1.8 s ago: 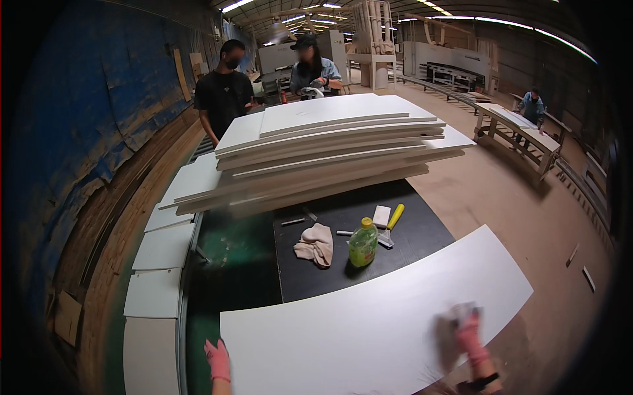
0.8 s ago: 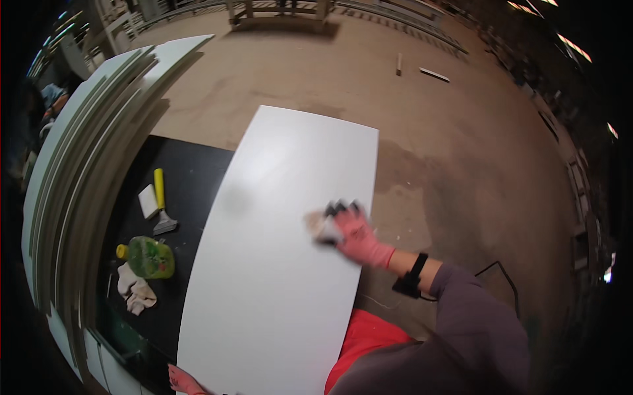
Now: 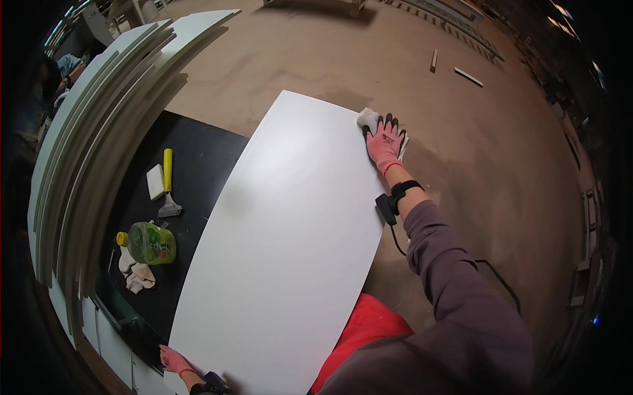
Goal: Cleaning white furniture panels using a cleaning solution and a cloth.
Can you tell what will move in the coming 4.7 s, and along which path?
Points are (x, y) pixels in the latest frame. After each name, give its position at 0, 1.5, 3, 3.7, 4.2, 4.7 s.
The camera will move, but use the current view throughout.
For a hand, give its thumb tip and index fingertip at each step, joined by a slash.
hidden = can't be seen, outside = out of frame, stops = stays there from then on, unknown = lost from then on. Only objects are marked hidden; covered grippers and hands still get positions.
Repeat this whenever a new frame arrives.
off-white cleaning cloth: (374, 125) (306, 243) (308, 188) (280, 100) (387, 122) (408, 136)
left hand: (162, 343)/(164, 348) (167, 348)/(172, 350) (171, 346)/(176, 347) stops
right hand: (368, 132)/(382, 120) (318, 247)/(302, 226) (327, 198)/(310, 174) (277, 108)/(283, 93) (389, 136)/(394, 122) (393, 132)/(396, 131)

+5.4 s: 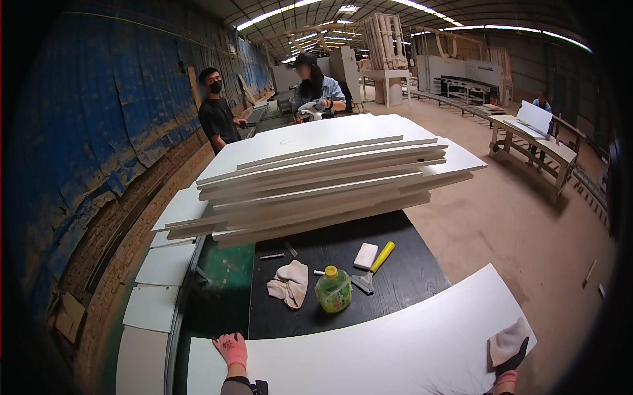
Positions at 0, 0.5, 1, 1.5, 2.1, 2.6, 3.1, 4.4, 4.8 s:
long white panel: (376, 355) (376, 355) (376, 355) (376, 355) (392, 358) (384, 363) outside (236, 383) (120, 221)
off-white cleaning cloth: (507, 343) (432, 313) (325, 285) (327, 278) stops
right hand: (501, 339)/(519, 323) (454, 297)/(439, 297) (333, 292)/(321, 273) (404, 332)/(415, 304) (476, 394)/(479, 394) (472, 389)/outside outside (248, 351)/(240, 345) (247, 280)/(250, 282)

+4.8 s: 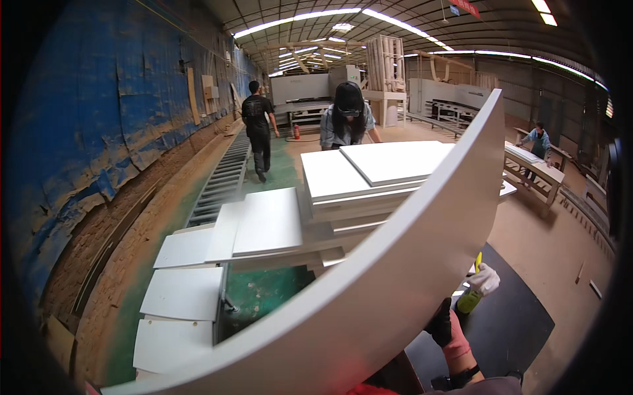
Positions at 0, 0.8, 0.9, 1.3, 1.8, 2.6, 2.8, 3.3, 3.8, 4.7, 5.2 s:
long white panel: (381, 281) (325, 147) (332, 145) (364, 154) (372, 159) (371, 177) (366, 179) (363, 157) (362, 162) (362, 174) (366, 193)
left hand: (82, 358)/(85, 354) (245, 138)/(239, 146) (255, 138)/(249, 145) (274, 148)/(269, 155) (281, 157)/(274, 157) (247, 135)/(245, 131) (249, 146)/(247, 144) (285, 156)/(284, 156) (283, 161)/(283, 163) (281, 169)/(285, 171) (271, 136)/(266, 134)
right hand: (451, 298)/(427, 304) (455, 196)/(451, 196) (454, 184)/(451, 185) (460, 170)/(453, 174) (463, 179)/(458, 184) (465, 180)/(459, 179) (463, 175)/(459, 171) (476, 170)/(470, 170) (482, 172)/(477, 175) (487, 175)/(483, 180) (448, 161)/(454, 152)

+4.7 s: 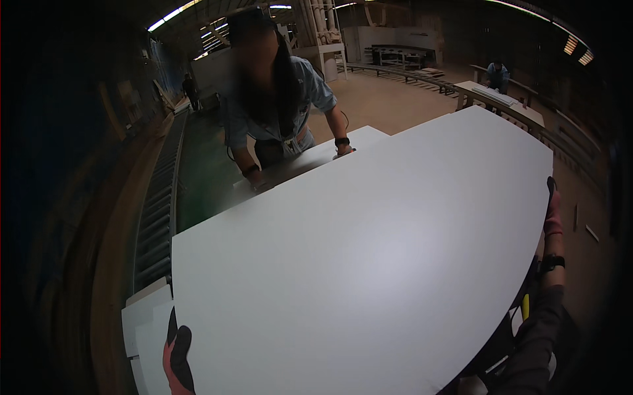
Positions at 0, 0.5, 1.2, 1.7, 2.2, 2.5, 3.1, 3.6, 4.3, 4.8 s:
long white panel: (376, 252) (378, 254) (411, 155) stops
left hand: (180, 328)/(193, 311) (121, 240)/(118, 225) unknown
right hand: (547, 180)/(539, 184) (523, 178)/(527, 158) (478, 347)/(485, 237) unknown

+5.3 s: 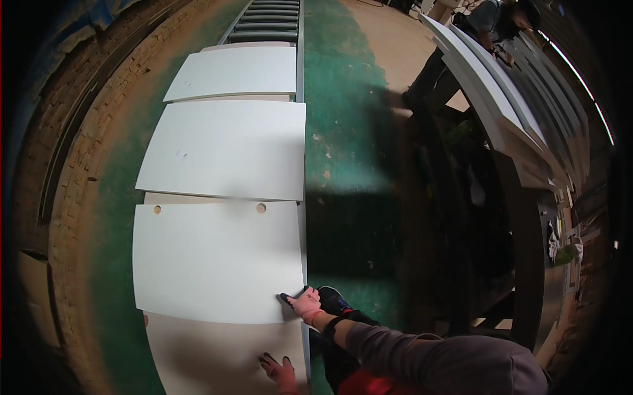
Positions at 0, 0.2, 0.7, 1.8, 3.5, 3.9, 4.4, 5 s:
white panel with two hinge holes: (218, 262) (217, 260) (251, 290) (300, 325) (501, 340) (496, 326) (497, 305) (505, 290)
left hand: (285, 362)/(265, 358) (291, 354)/(268, 350) (254, 360)/(252, 356) (292, 393)/(284, 380) outside/(496, 394) (504, 381)/(505, 378) (527, 359)/(528, 359) (525, 350)/(515, 350)
right hand: (283, 299)/(306, 292) (291, 297)/(309, 288) (328, 316)/(329, 310) (430, 306)/(421, 318) (541, 353)/(534, 355) (547, 334)/(541, 336) (549, 317)/(550, 313) (547, 318)/(552, 308)

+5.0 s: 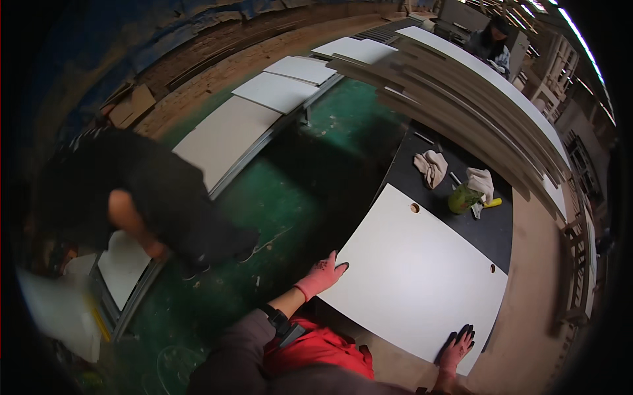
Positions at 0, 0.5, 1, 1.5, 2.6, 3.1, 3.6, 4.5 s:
crumpled beige rag: (430, 167) (430, 167) (421, 157) (411, 249) (357, 281) (465, 338) (465, 340) (452, 252)
left hand: (345, 267)/(332, 251) (346, 267)/(340, 257) (340, 264)/(335, 259) (340, 260)/(337, 257) (299, 277)/(319, 282) (330, 259)/(327, 254) stops
right hand: (453, 336)/(468, 325) (430, 203)/(440, 190) (428, 172)/(428, 162) (416, 260)/(422, 250) (354, 298)/(358, 283) (455, 342)/(468, 340) (456, 342)/(469, 341) (439, 258)/(453, 253)

